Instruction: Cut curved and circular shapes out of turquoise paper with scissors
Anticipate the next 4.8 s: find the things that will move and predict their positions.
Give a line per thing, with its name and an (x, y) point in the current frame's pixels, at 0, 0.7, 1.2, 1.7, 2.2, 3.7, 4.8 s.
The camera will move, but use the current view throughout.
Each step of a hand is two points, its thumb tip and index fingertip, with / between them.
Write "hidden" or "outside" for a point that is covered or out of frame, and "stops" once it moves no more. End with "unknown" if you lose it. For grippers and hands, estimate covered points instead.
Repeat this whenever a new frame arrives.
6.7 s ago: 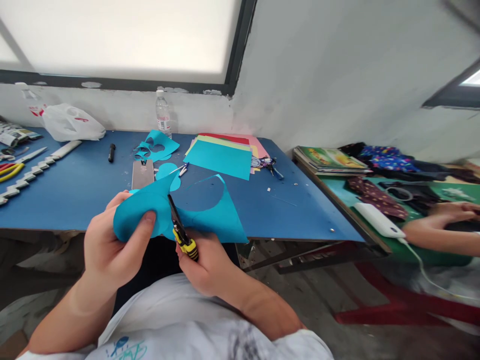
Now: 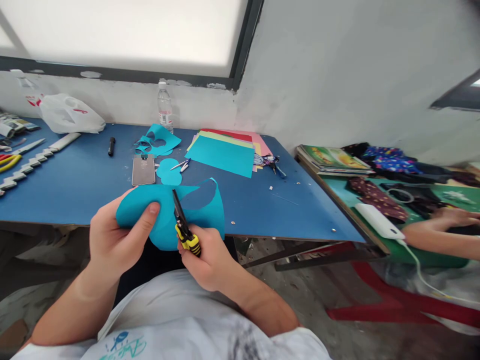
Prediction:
left hand: (143, 196)/(159, 212) (162, 206)/(156, 222) (162, 204)/(156, 219) (160, 205)/(158, 219) (155, 205)/(153, 220) (160, 208)/(152, 224) (150, 208)/(146, 227)

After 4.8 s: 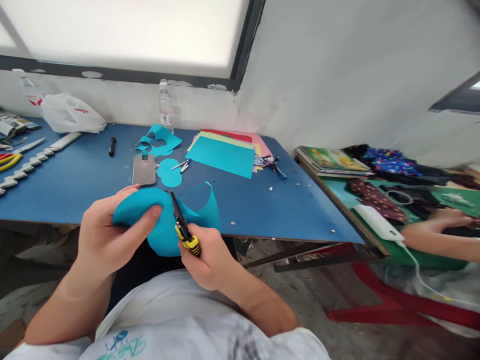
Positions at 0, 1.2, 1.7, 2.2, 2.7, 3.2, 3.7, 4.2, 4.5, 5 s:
turquoise paper sheet with curved cutouts: (167, 219) (169, 223) (168, 223) (167, 224) (167, 226) (166, 227) (166, 226) (164, 229) stops
left hand: (151, 208)/(147, 226) (159, 215)/(154, 229) (161, 213)/(148, 232) (153, 213)/(141, 234) (153, 215)/(136, 237) (152, 215)/(137, 234) (150, 216)/(139, 234) (155, 214)/(138, 234) (150, 215)/(139, 230) (150, 213)/(140, 231)

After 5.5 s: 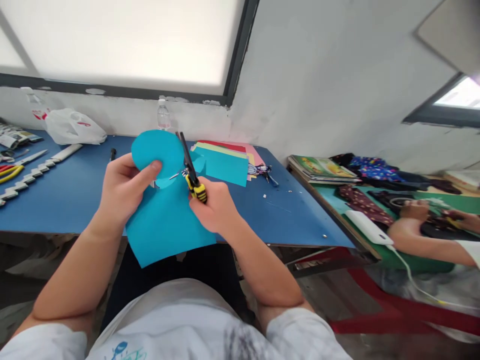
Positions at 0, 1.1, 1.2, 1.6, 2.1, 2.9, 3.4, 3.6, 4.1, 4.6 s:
yellow and black scissors: (193, 182) (188, 169) (187, 168) (188, 169) (188, 170) stops
turquoise paper sheet with curved cutouts: (167, 216) (177, 205) stops
left hand: (162, 162)/(156, 171) (169, 153)/(161, 161) (170, 155)/(162, 162) (171, 157)/(161, 165) (169, 157)/(160, 168) (166, 153)/(157, 168) stops

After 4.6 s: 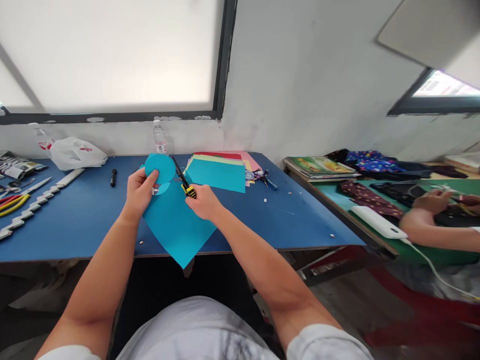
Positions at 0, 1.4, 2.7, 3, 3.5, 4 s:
yellow and black scissors: (186, 186) (186, 187) (186, 187) (186, 187) (195, 180) (204, 174)
turquoise paper circle: hidden hidden hidden hidden (162, 168) (180, 183)
left hand: (163, 170)/(154, 184) (160, 168)/(152, 182) (156, 167)/(151, 181) (156, 166)/(150, 181) (162, 167)/(153, 181) (180, 184)/(173, 182)

